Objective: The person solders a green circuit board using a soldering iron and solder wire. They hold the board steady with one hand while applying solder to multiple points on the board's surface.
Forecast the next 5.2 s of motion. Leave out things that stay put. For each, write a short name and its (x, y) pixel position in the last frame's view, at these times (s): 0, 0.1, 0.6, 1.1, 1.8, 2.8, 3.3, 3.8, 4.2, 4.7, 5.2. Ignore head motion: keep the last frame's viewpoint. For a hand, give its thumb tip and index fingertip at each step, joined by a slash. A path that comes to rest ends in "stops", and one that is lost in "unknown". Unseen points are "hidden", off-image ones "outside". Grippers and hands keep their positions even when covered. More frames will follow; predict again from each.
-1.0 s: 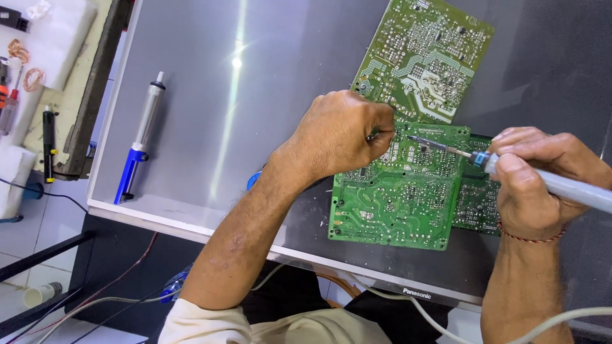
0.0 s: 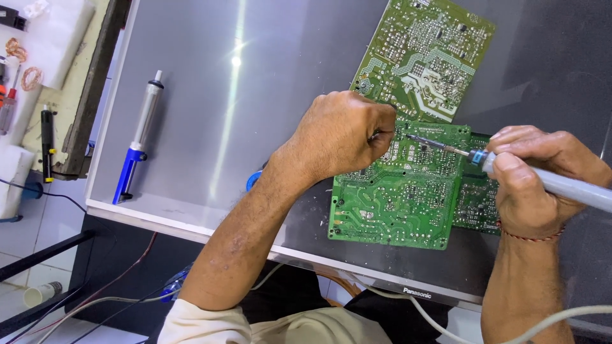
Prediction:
grey-handled soldering iron: (491, 162) (490, 162) (488, 163) (486, 164) (490, 165) (505, 165) (491, 167) stops
right hand: (503, 152)/(516, 156) (504, 153)/(516, 157) (501, 154)/(512, 159) (499, 157)/(513, 154) (505, 158)/(516, 160) (518, 163)/(528, 159) (504, 162)/(516, 162) stops

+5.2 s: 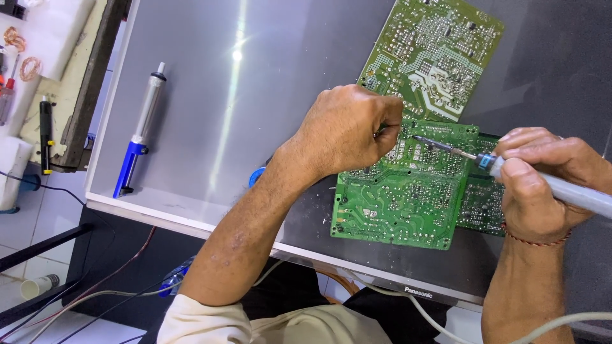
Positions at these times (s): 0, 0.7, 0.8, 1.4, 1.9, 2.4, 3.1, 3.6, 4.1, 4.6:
grey-handled soldering iron: (497, 166) (547, 162) (539, 162) (523, 166) (511, 166) (510, 167) (510, 165) (510, 166) (511, 166) (528, 167)
thin solder wire: (396, 126) (402, 121) (404, 126) (410, 137) (411, 137) (412, 138) (420, 132) (418, 131) (409, 130) (399, 126)
left hand: (373, 126)/(386, 136) (385, 126)/(395, 128) (385, 130)/(396, 130) (388, 136)/(400, 143) (387, 136)/(397, 144) (388, 136)/(399, 145) (394, 141)/(399, 147) (390, 137)/(396, 144) (385, 128)/(394, 136) (381, 128)/(390, 136)
right hand: (511, 162)/(524, 162) (565, 164)/(562, 152) (556, 165)/(559, 154) (536, 162)/(548, 160) (525, 162)/(537, 160) (525, 162)/(536, 162) (524, 159)/(535, 161) (524, 159)/(534, 162) (525, 163)/(537, 161) (544, 164)/(547, 157)

